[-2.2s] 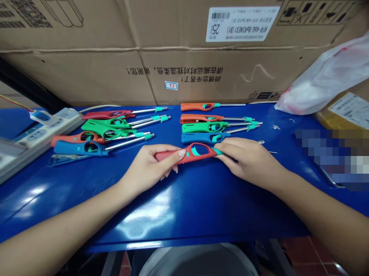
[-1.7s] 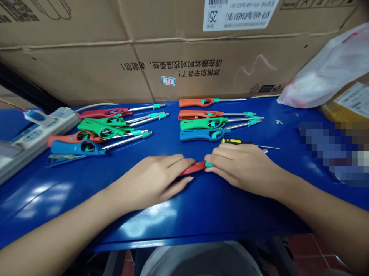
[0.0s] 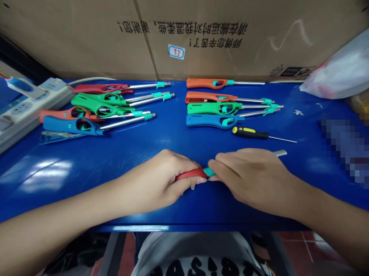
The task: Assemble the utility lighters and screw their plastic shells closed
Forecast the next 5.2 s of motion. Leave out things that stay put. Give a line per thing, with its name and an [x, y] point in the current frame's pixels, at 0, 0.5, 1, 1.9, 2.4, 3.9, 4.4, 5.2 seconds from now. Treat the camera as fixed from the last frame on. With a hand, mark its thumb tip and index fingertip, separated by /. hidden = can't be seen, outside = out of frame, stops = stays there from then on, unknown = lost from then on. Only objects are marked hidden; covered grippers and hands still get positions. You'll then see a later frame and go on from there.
red utility lighter: [195, 173] [197, 173] [202, 152] [217, 155] [216, 152] [225, 165] stops
black and yellow screwdriver: [251, 132] [251, 132] [251, 132] [274, 104] outside [268, 100] [267, 103] [284, 101]
tiny silver screw: hidden hidden hidden hidden hidden [199, 153] [197, 157] [194, 159]
left hand: [205, 178]/[195, 196] [203, 177]/[199, 185] [188, 166]/[193, 147] [195, 160]/[202, 147] [192, 158]/[199, 145] [202, 160]/[205, 156] [201, 164]/[202, 163] [200, 164]/[198, 163]
right hand: [225, 166]/[219, 177] [226, 169]/[215, 174] [229, 146]/[230, 145] [258, 110]/[262, 103] [356, 59]/[359, 62] [298, 75]/[273, 84] [299, 76]/[272, 87] [315, 72]/[292, 84]

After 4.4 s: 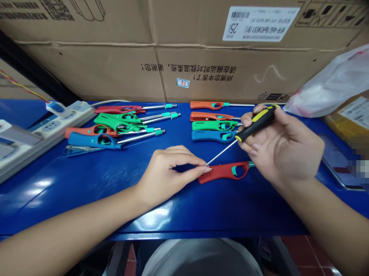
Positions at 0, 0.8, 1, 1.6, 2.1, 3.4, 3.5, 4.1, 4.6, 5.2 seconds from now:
red utility lighter: [228, 171] [228, 171] [228, 171] [228, 171] [225, 173] [225, 175] [227, 174] [228, 173] [225, 174] [222, 176]
black and yellow screwdriver: [255, 124] [263, 125] [260, 128] [266, 134] [254, 146] [236, 151] [229, 146] [236, 153] [239, 148] [233, 157]
tiny silver screw: [206, 165] [205, 166] [204, 167] [206, 172] [205, 177] [205, 180] [205, 180] [207, 181] hidden hidden
left hand: [209, 171]/[210, 169] [208, 171]/[206, 170] [206, 170]/[205, 171] [212, 189]/[212, 162] [207, 184]/[214, 169] stops
right hand: [273, 108]/[257, 114] [277, 110]/[266, 116] [277, 120]/[262, 119] [281, 131]/[258, 120] [264, 146]/[247, 132] [224, 161]/[211, 133] [226, 159]/[209, 127] [231, 157]/[207, 139] [219, 155]/[215, 135] [220, 164]/[204, 133]

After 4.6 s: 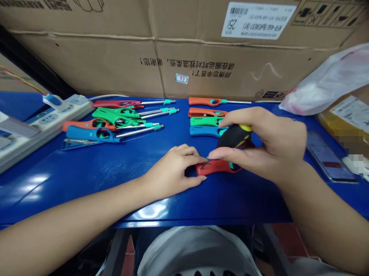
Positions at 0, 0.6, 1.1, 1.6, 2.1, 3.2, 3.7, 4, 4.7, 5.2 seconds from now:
red utility lighter: [220, 166] [218, 168] [201, 169] [221, 166] [202, 169] [201, 169] [210, 169] [201, 169] [203, 169] [205, 171]
black and yellow screwdriver: [233, 137] [226, 145] [229, 148] [228, 144] [230, 152] [227, 148] [228, 144] [231, 151] [225, 152] [225, 152]
right hand: [215, 146]/[211, 126] [215, 153]/[201, 124] [208, 160]/[202, 130] [220, 158]/[200, 119] [211, 165]/[204, 140] [210, 162]/[204, 137] [210, 151]/[203, 127] [208, 161]/[205, 134] [211, 163]/[198, 138] [203, 163]/[196, 139]

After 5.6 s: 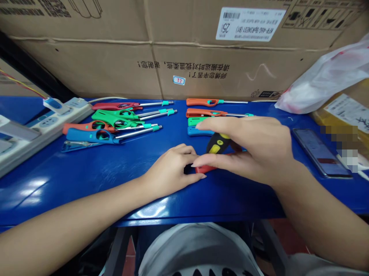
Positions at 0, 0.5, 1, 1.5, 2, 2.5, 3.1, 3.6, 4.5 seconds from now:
red utility lighter: [206, 168] [214, 164] [207, 167] [209, 167] [219, 163] [212, 165] [218, 164] [204, 163] [200, 131]
black and yellow screwdriver: [218, 144] [214, 142] [221, 145] [227, 143] [216, 139] [213, 143] [237, 127] [232, 139] [228, 141]
left hand: [204, 174]/[204, 165] [204, 173]/[204, 166] [204, 173]/[205, 165] [204, 173]/[203, 167] [204, 174]/[206, 162] [203, 173]/[205, 164] [194, 175]/[201, 162] [197, 173]/[194, 158] [186, 121]/[176, 134]
right hand: [200, 158]/[192, 127] [210, 152]/[190, 124] [208, 154]/[193, 130] [203, 155]/[204, 131] [216, 144]/[194, 126] [208, 152]/[193, 128] [221, 133]/[230, 118] [232, 143]/[231, 136] [257, 109]/[249, 114]

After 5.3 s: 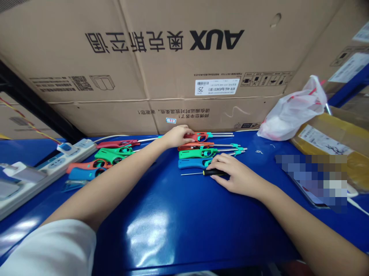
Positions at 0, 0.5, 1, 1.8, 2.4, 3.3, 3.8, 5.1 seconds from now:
black and yellow screwdriver: [214, 172] [216, 173] [223, 165] [226, 169] stops
blue lighter shell cover half: [194, 163] [194, 163] [200, 166] [189, 196] [186, 180] [184, 171] [199, 222] [192, 216]
blue lighter shell base half: hidden hidden hidden [192, 203] [185, 197] [188, 199] [195, 200] [191, 195]
lighter fuel tank and nozzle assembly: hidden hidden hidden hidden [179, 193] [179, 193] [187, 194] [186, 183]
left hand: [193, 140]/[194, 136] [195, 140]/[194, 140] [194, 170]/[197, 163] [182, 201]/[188, 191] [179, 178]/[182, 176] [170, 171]/[176, 169] [180, 207]/[188, 210] [187, 205]/[189, 188]
right hand: [212, 176]/[207, 173] [216, 176]/[208, 173] [223, 168]/[217, 166] [219, 173]/[215, 170] [209, 183]/[207, 183] [200, 188]/[203, 189] [212, 194]/[211, 196] [203, 180]/[193, 178]

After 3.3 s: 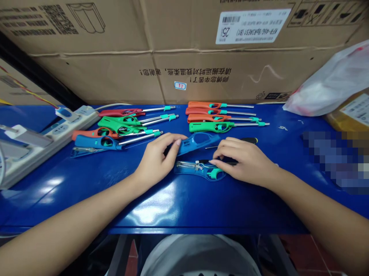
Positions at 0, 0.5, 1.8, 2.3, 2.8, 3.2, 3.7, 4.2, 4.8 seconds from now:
blue lighter shell cover half: [196, 143] [211, 194] [204, 187] stops
blue lighter shell base half: [199, 171] [208, 173] [203, 167] [206, 169] [205, 167] [205, 167] [203, 161] [198, 155] [198, 164]
lighter fuel tank and nozzle assembly: [190, 165] [199, 166] [197, 155] [201, 149] [192, 156] [192, 154] [195, 149] [198, 145] [199, 149]
left hand: [181, 142]/[187, 140] [192, 178]/[200, 182] [198, 176]/[201, 161] [196, 173]/[200, 163] [190, 158]/[195, 152] [191, 160]/[194, 155] [194, 164]/[196, 155] [191, 154]/[194, 141] [190, 150]/[194, 145]
right hand: [214, 162]/[216, 163] [227, 168]/[225, 170] [217, 153]/[205, 151] [219, 147]/[220, 146] [219, 149]/[214, 147] [228, 147]/[226, 149] [222, 145]/[221, 148] [218, 159]/[218, 161] [213, 151]/[216, 154]

